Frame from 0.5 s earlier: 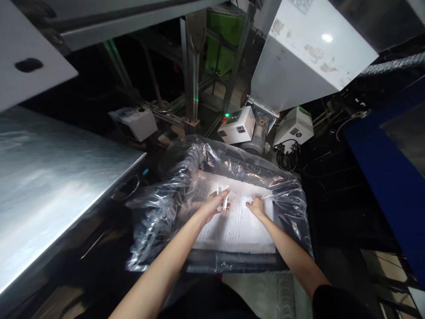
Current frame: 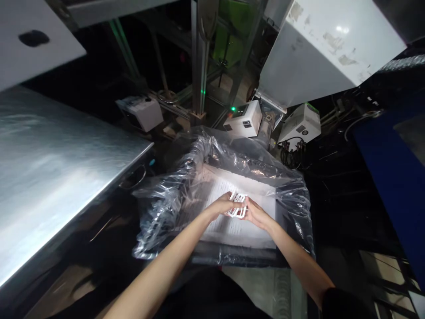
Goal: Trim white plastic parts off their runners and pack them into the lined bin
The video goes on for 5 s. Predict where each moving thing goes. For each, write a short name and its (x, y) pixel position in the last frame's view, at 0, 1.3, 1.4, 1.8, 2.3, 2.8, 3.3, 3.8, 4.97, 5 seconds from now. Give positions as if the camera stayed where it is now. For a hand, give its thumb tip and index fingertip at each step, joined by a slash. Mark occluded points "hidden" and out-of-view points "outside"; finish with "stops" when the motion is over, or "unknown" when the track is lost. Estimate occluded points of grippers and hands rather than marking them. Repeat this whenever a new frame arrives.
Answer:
right hand: (244, 198)/(237, 201) (251, 210)/(254, 208) (251, 208)/(254, 208) (249, 201)/(251, 201) (246, 207)/(248, 201) (266, 227)/(270, 229) (252, 229)/(255, 227) (236, 229)/(235, 225) (228, 232)/(220, 228) (228, 232)/(221, 228)

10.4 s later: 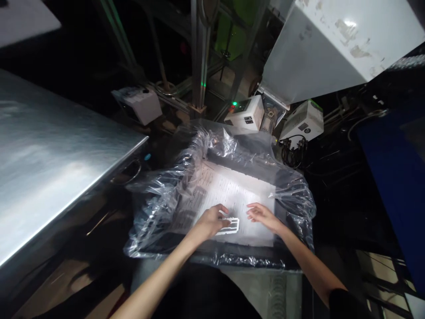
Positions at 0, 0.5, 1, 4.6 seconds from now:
white plastic frame: (229, 225) (260, 211) hidden hidden
left hand: (231, 222)/(229, 215) (217, 219)/(216, 208) (220, 245)/(227, 236) unknown
right hand: (247, 211)/(247, 208) (260, 217)/(260, 218) (259, 214)/(262, 214) unknown

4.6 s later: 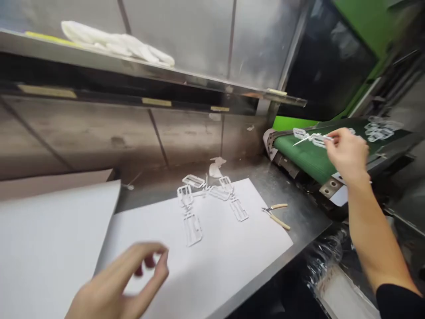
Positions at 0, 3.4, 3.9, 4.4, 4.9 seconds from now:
white slotted plastic part: (301, 134) (188, 200) (189, 210) (191, 213) (191, 214)
white slotted plastic part: (320, 140) (237, 185) (239, 191) stops
right hand: (327, 139)/(330, 136) (249, 192)/(252, 181) (250, 190)/(250, 194) (251, 194)/(255, 197) (251, 194)/(253, 192)

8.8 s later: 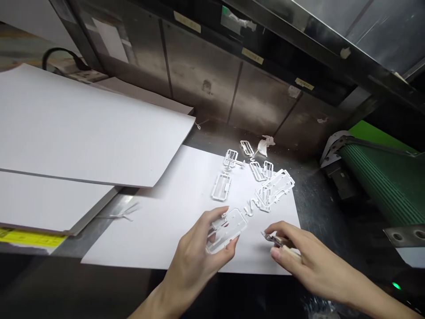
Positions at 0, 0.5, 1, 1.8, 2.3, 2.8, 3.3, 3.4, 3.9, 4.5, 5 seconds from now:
white slotted plastic part: (226, 229) (225, 240) (227, 242) (226, 239) (173, 225) stops
white slotted plastic part: (277, 188) (280, 196) (279, 200) (260, 198) (269, 224) (270, 217) (232, 237) (230, 237) (236, 246) (238, 246) (223, 244)
small cutting pliers: (280, 243) (262, 237) (263, 238) (264, 233) (269, 216) (295, 227) (291, 258) (278, 236) (271, 242) (264, 238) (280, 231)
left hand: (229, 234)/(228, 211) (227, 242)/(226, 219) (227, 245)/(230, 221) (227, 246)/(226, 220) (210, 230)/(206, 203) (223, 219)/(224, 200) (238, 249)/(242, 223) (234, 248)/(239, 221) (236, 258)/(247, 235) (238, 259)/(250, 226) (222, 254)/(223, 223)
right hand: (274, 248)/(267, 236) (252, 241)/(249, 244) (253, 244)/(247, 243) (259, 234)/(266, 252) (260, 220)/(264, 217) (284, 226)/(286, 228) (271, 254)/(269, 246) (272, 244)/(270, 249) (258, 244)/(270, 261) (255, 236)/(276, 259) (265, 234)/(262, 218)

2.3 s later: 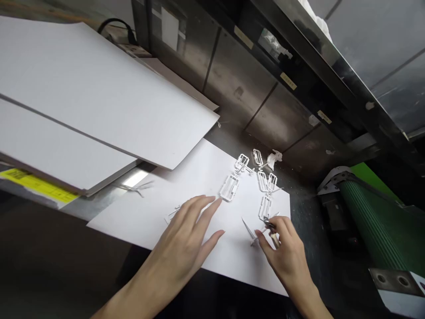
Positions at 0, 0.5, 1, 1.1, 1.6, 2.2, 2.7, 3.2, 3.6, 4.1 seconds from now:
white slotted plastic part: (271, 236) (273, 229) (238, 239) (237, 239) (241, 249) (241, 250) (224, 244) (187, 204) (175, 204) hidden
small cutting pliers: (272, 228) (296, 245) (295, 272) (282, 248) (275, 253) (268, 248) (282, 244) (268, 219) (266, 223) (313, 253)
white runner with two frames: (235, 177) (235, 177) (235, 177) (235, 177) (235, 177) (235, 177) (235, 177) (235, 177) (235, 177) (239, 185)
left hand: (219, 227)/(222, 200) (238, 220)/(238, 201) (242, 252)/(248, 228) (238, 250)/(247, 225) (238, 261)/(253, 241) (237, 263)/(255, 233) (222, 254)/(228, 224) (186, 213)/(181, 186) (236, 199)/(230, 178) (225, 212)/(220, 190)
right hand: (262, 230)/(266, 228) (284, 241)/(287, 243) (276, 263)/(273, 257) (276, 255)/(270, 260) (263, 252)/(269, 272) (260, 244)/(273, 271) (265, 244)/(263, 228) (265, 225)/(264, 218) (265, 227)/(262, 223) (303, 247)/(303, 243)

